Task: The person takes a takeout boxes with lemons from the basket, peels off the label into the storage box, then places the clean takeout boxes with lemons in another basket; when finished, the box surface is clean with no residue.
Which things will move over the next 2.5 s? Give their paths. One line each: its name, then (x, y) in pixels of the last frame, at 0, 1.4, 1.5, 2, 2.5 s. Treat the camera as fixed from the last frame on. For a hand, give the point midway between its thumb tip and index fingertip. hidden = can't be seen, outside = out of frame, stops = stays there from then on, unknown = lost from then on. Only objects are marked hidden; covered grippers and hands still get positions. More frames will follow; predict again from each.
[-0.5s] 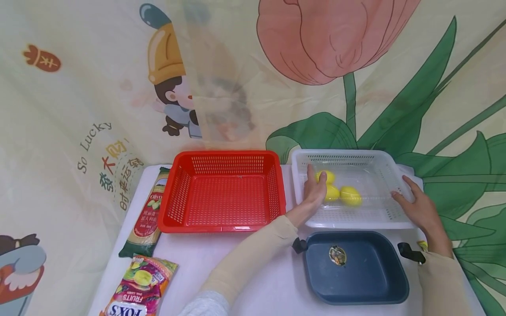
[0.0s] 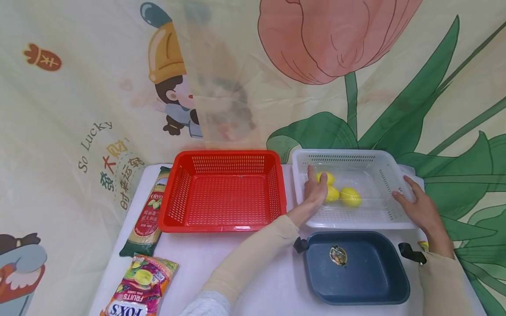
left hand: (316, 169) (317, 167) (319, 164) (311, 164) (229, 182)

